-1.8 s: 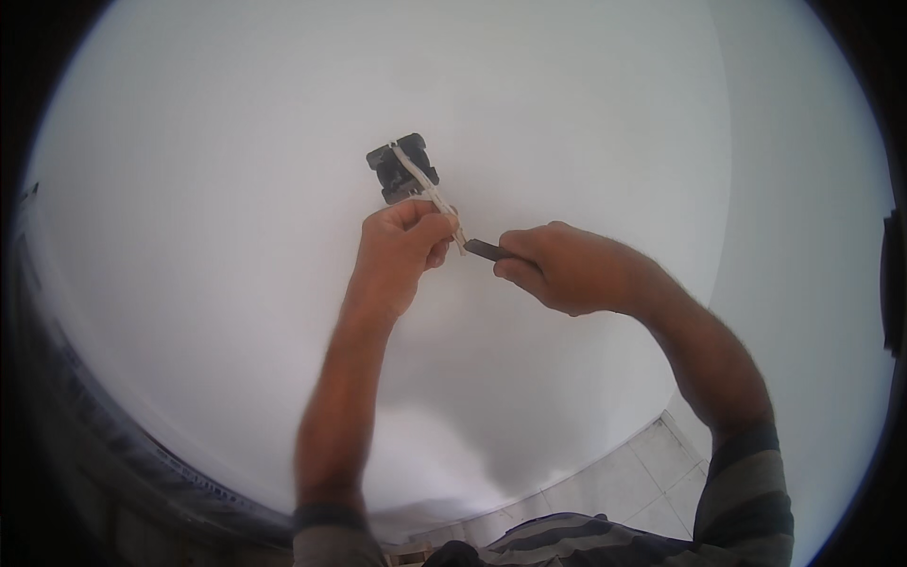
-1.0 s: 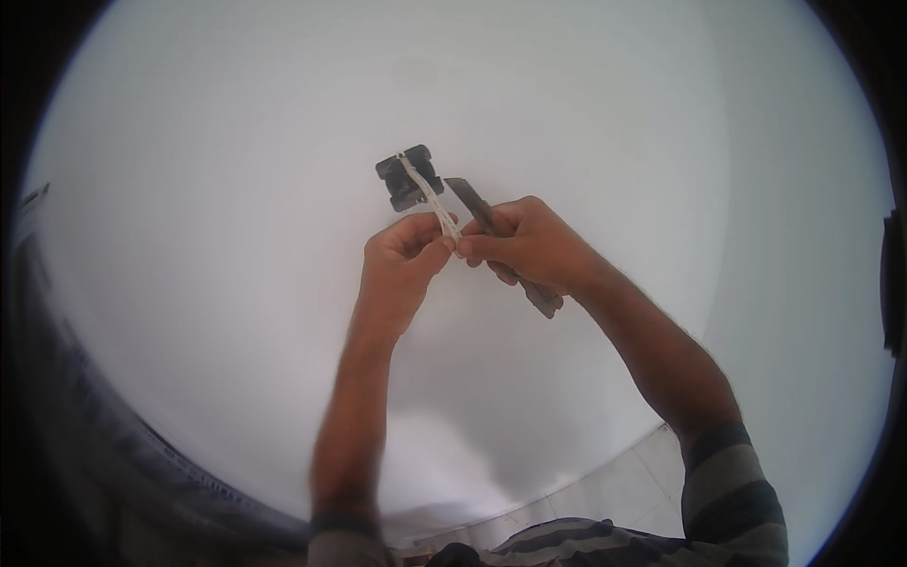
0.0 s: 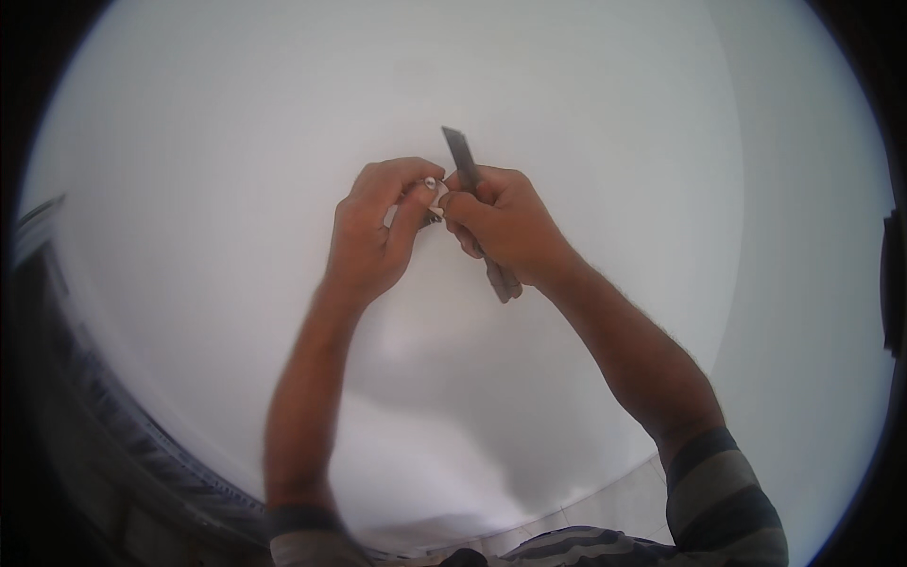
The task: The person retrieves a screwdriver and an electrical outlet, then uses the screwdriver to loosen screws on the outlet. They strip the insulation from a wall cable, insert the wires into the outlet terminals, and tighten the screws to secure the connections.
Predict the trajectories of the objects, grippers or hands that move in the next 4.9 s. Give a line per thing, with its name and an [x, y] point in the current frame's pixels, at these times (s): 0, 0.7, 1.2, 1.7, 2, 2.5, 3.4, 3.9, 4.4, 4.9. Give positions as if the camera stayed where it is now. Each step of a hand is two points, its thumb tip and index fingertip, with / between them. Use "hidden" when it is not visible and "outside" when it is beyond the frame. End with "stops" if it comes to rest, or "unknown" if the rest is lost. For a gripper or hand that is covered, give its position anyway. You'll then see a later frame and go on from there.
dark utility knife: [479, 210] [648, 464] outside [669, 533] [652, 517] [614, 502] hidden hidden hidden hidden
white cable with blue and black wires: [431, 190] [383, 134] hidden [363, 214] [396, 188] [396, 188] [396, 188] [396, 188] [396, 188] [569, 94]
short white sheath strip: hidden [591, 441] outside hidden hidden hidden hidden hidden hidden hidden
left hand: [421, 185]/[434, 173] outside/[369, 13] unknown
right hand: [450, 205]/[450, 220] [634, 485]/[645, 482] outside [660, 544]/[665, 543] [635, 500]/[630, 511] [601, 490]/[587, 509] [670, 478]/[667, 480] [661, 482]/[663, 483] [629, 308]/[624, 302] [595, 75]/[588, 58]

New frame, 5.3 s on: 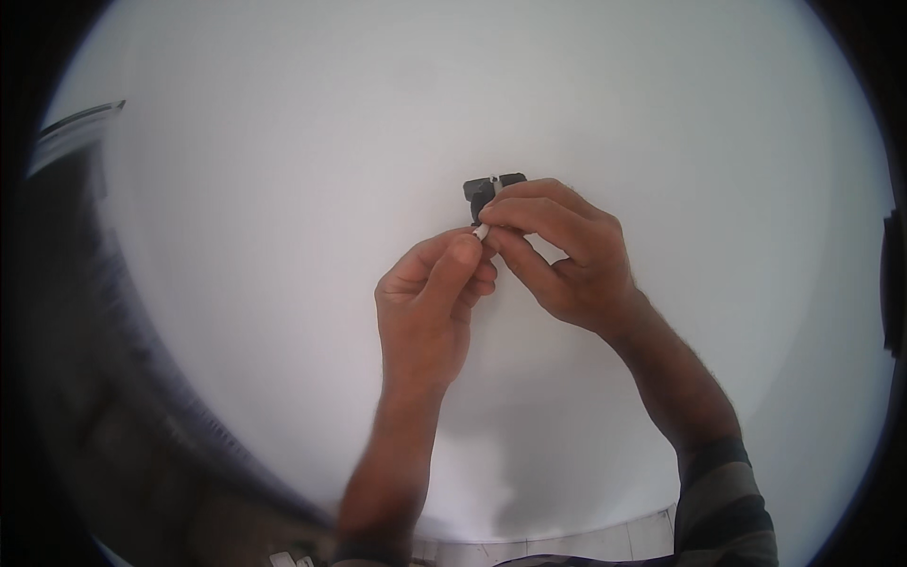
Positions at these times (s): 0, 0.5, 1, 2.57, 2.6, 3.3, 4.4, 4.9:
white cable with blue and black wires: [483, 228] [466, 224] [482, 219] [464, 186] [461, 185] [397, 175] [411, 227] [425, 215]
long white sheath strip: hidden hidden hidden [519, 274] [516, 273] [428, 223] [489, 269] [515, 228]
left hand: [455, 236]/[476, 228] [465, 232]/[475, 228] [474, 244]/[486, 253] [466, 183]/[471, 180] [462, 182]/[469, 180] [388, 169]/[381, 160] [393, 218]/[387, 229] [412, 196]/[404, 226]
right hand: [498, 233]/[496, 220] [508, 223]/[505, 214] [523, 185]/[515, 185] [495, 188]/[485, 182] [492, 186]/[482, 181] [391, 139]/[388, 147] [534, 214]/[531, 225] [511, 251]/[529, 247]

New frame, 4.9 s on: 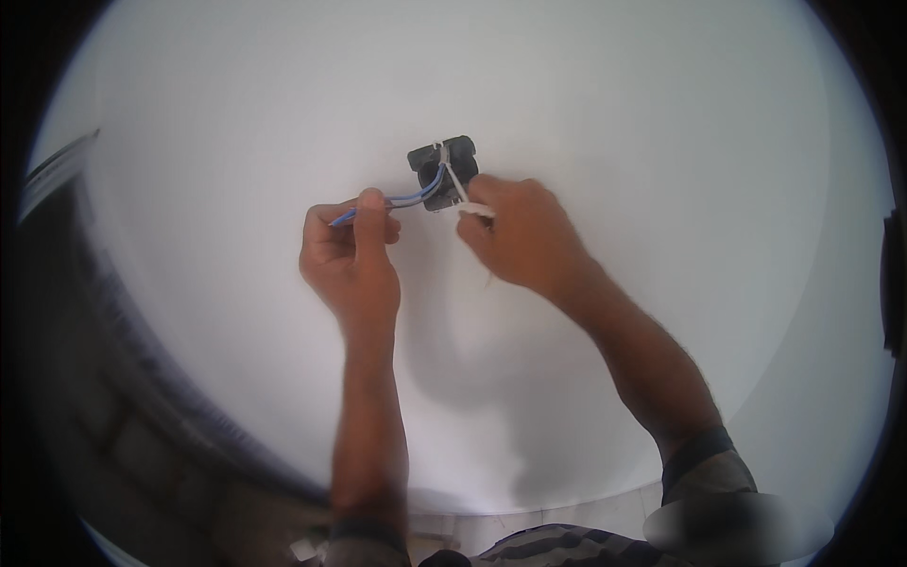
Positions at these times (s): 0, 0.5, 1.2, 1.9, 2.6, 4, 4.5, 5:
white cable with blue and black wires: [402, 201] [410, 221] [438, 214] [445, 203] [450, 195] [467, 198] [482, 183] [454, 194]
left hand: [374, 195]/[373, 219] [369, 226]/[378, 244] [394, 241]/[393, 271] [336, 260]/[343, 293] [310, 316]/[316, 341] [281, 401]/[282, 413] [310, 403]/[307, 413] [324, 423]/[318, 434]
right hand: [470, 227]/[487, 222] [455, 255]/[445, 259] [465, 211]/[449, 223] [442, 203]/[438, 193] [446, 196]/[442, 182] [465, 203]/[465, 197] [505, 202]/[501, 186] [457, 193]/[453, 180]

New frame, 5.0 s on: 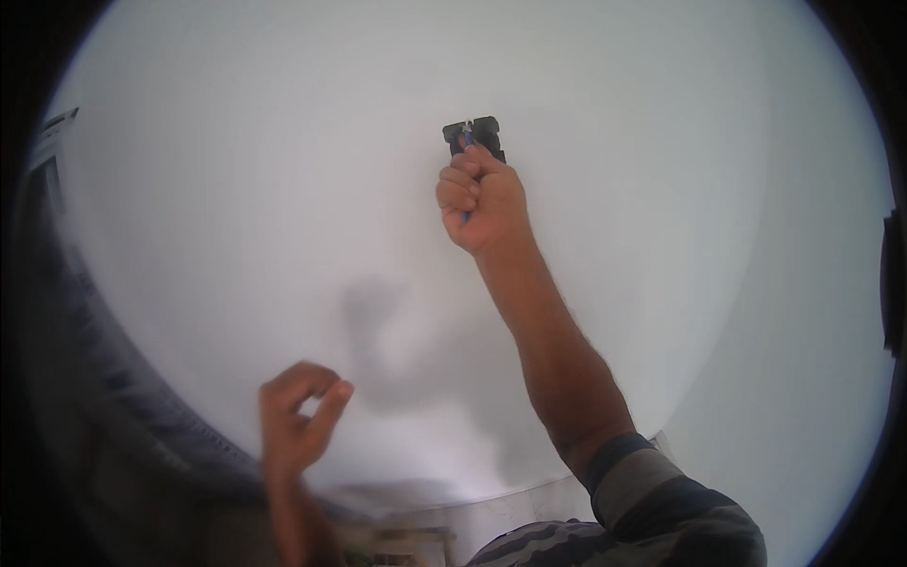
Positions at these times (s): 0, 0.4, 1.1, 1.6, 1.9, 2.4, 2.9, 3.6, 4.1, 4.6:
white cable with blue and black wires: [468, 150] [465, 144] [475, 175] [467, 99] [470, 108] [466, 122] [464, 109] [449, 93] hidden hidden
left hand: [341, 381]/[333, 395] [267, 434]/[261, 442] [312, 409]/[306, 421] [367, 339]/[357, 356] [439, 181]/[418, 183] [462, 136]/[457, 132] [460, 125]/[450, 130] [448, 67]/[436, 94] [406, 335]/[397, 342] [450, 563]/outside
right hand: [471, 149]/[467, 138] [459, 155]/[460, 127] [490, 180]/[477, 150] [459, 102]/[479, 113] [470, 115]/[477, 117] [492, 110]/[496, 115] [470, 89]/[473, 91] [452, 68]/[464, 86] unknown

